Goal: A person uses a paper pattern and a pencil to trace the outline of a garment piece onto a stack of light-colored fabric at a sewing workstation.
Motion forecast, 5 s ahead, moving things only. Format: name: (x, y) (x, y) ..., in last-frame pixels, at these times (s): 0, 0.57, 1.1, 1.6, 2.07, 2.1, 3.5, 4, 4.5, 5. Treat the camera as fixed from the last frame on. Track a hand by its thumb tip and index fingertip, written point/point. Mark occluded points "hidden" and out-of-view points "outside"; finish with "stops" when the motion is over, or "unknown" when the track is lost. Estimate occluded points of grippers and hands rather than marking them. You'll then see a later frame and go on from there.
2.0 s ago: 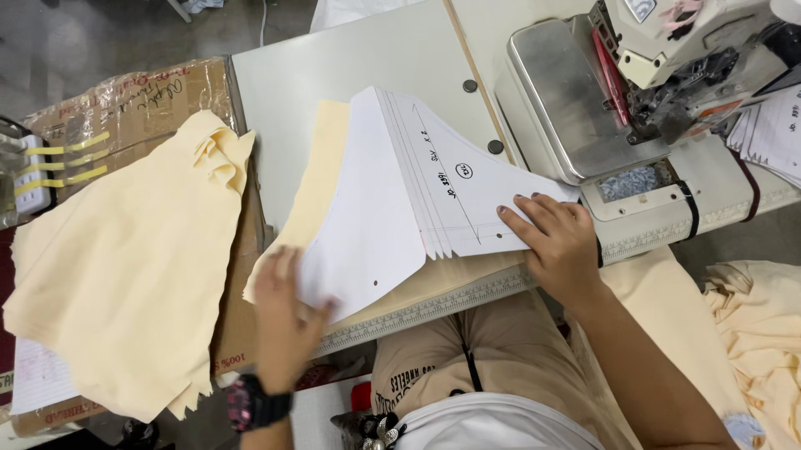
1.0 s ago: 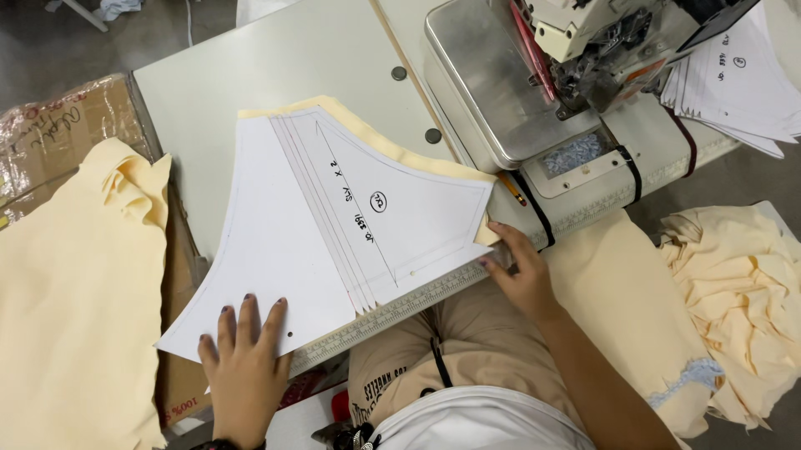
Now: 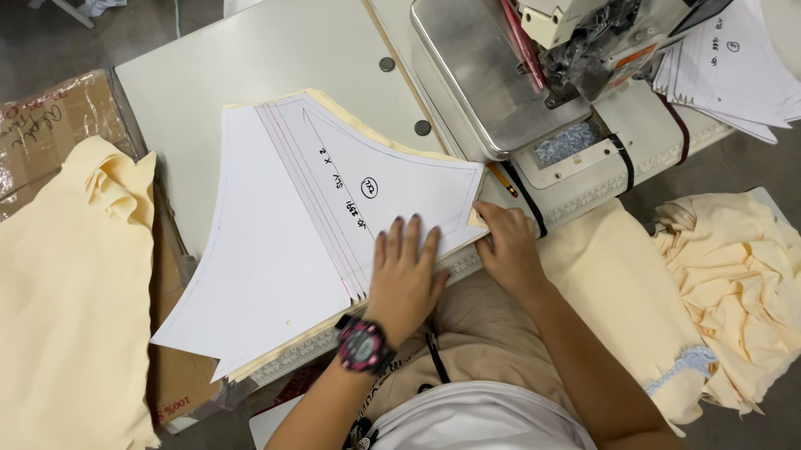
white paper sleeve pattern: (313, 225) (311, 225) (302, 223) (303, 226) (308, 220) (309, 220) (322, 227) (323, 211) (321, 209) (314, 211)
stack of cream fabric pieces: (369, 135) (471, 215) (417, 180) (448, 186) (480, 208) (481, 208) (168, 407) stops
left hand: (449, 278)/(438, 235) (447, 225)/(443, 204) (413, 207)/(398, 201) (440, 223)/(427, 202) (454, 258)/(456, 222) (452, 258)/(454, 222) (236, 302)/(204, 278) (371, 268)/(341, 229) (369, 258)/(340, 223) (373, 256)/(342, 221)
right hand: (480, 243)/(475, 211) (475, 236)/(470, 211) (441, 231)/(427, 224) (475, 187)/(440, 174) (467, 229)/(479, 183) (467, 234)/(479, 186) (471, 261)/(471, 244) (484, 261)/(483, 245) (488, 251)/(487, 234) (423, 288)/(417, 255)

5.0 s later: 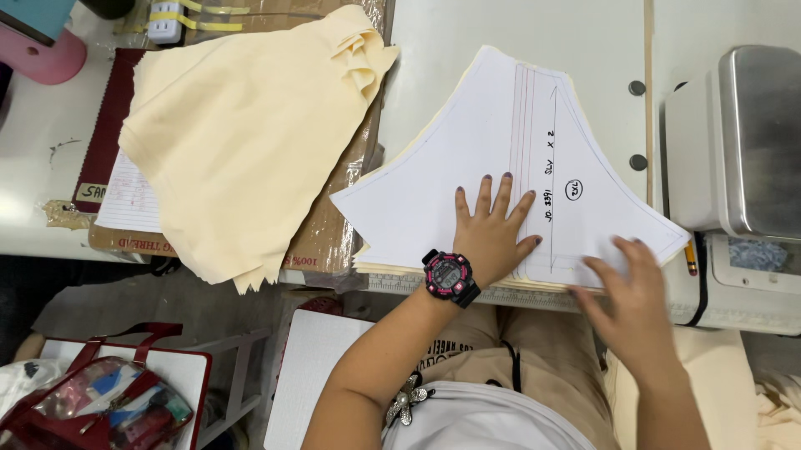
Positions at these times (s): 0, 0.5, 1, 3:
stack of cream fabric pieces: (394, 270) (394, 270) (442, 267) (463, 262)
left hand: (540, 244)/(532, 198) (347, 170)/(337, 154) (361, 241)/(360, 245) (436, 171)/(410, 159)
right hand: (575, 299)/(588, 267) (535, 274)/(541, 248) (541, 280)/(540, 263) (531, 266)/(540, 235)

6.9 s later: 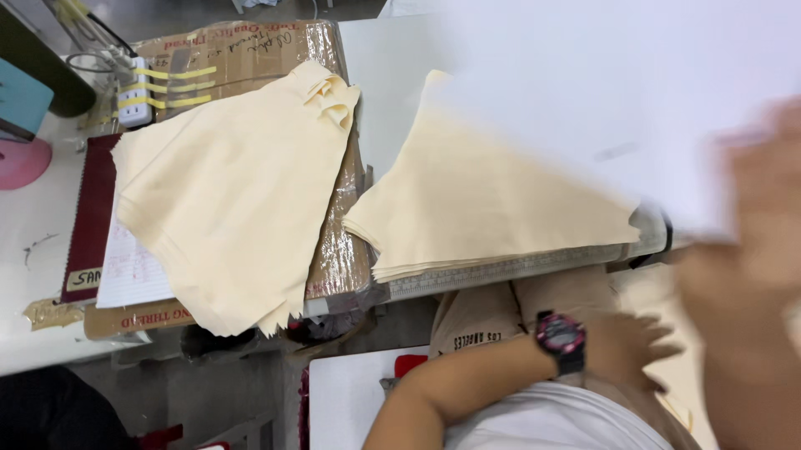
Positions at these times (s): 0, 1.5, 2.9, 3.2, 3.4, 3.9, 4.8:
white paper sleeve pattern: (638, 87) (486, 166) (496, 163) (487, 165) (486, 167) (492, 168) (524, 153)
yellow pencil: hidden (651, 175) (651, 175) (651, 175) (651, 175) (640, 197) (720, 262)
left hand: (691, 416)/(714, 349) (427, 215)/(402, 175) (493, 234)/(492, 200) (485, 234)/(486, 197) (480, 242)/(476, 194) (482, 241)/(483, 188) (634, 257)/(660, 237)
right hand: (633, 220)/(734, 145) (489, 272)/(474, 236) unknown

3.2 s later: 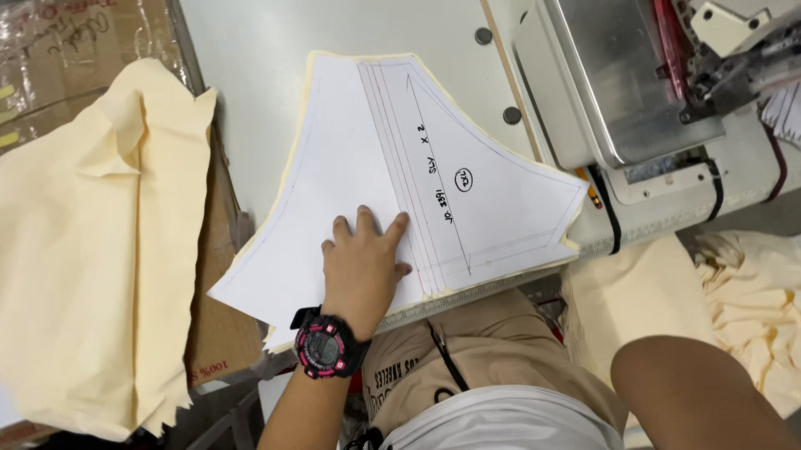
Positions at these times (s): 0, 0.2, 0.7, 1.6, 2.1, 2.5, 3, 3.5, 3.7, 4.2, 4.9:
white paper sleeve pattern: (392, 198) (393, 197) (400, 200) (408, 228) (402, 222) (395, 219) (392, 221) (392, 217) stops
yellow pencil: (593, 194) (593, 194) (593, 196) (639, 428) (604, 272) (488, 265) (467, 276) (495, 254) (497, 256) (486, 306) (454, 232)
left hand: (404, 274)/(403, 225) (400, 280)/(392, 220) (400, 283)/(396, 216) (548, 368)/(579, 347) (416, 285)/(415, 219) (414, 289)/(406, 214) (417, 301)/(405, 215) (417, 301)/(404, 214) (417, 302)/(404, 215) (417, 301)/(404, 214) (404, 142)/(379, 104)
right hand: (681, 429)/(671, 433) (643, 309)/(636, 299) (591, 216)/(594, 210) outside/(700, 440) (550, 272)/(501, 278) (438, 299)/(445, 294) (429, 303)/(437, 303) (450, 296)/(452, 291) (454, 293)/(458, 290) (456, 308)/(453, 311) (426, 217)/(423, 206)

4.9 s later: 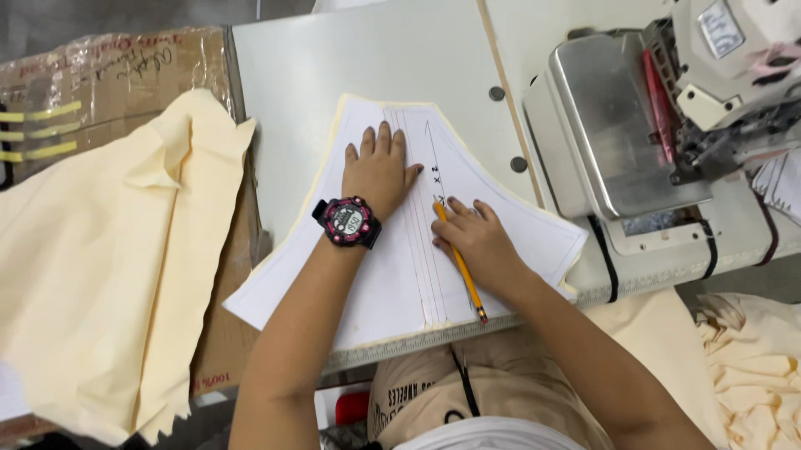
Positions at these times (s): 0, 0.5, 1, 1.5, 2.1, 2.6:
yellow pencil: (461, 262) (441, 91) (421, 84) (455, 81) (477, 166) (470, 192)
left hand: (420, 177)/(400, 143) (416, 176)/(398, 144) (416, 176)/(400, 146) (416, 175)/(400, 146) (416, 174)/(396, 142) (383, 201)/(353, 172)
right hand: (435, 247)/(433, 236) (396, 102)/(401, 99) (390, 109)/(396, 106) (416, 107)/(418, 108) (466, 153)/(460, 152) (467, 186)/(474, 182)

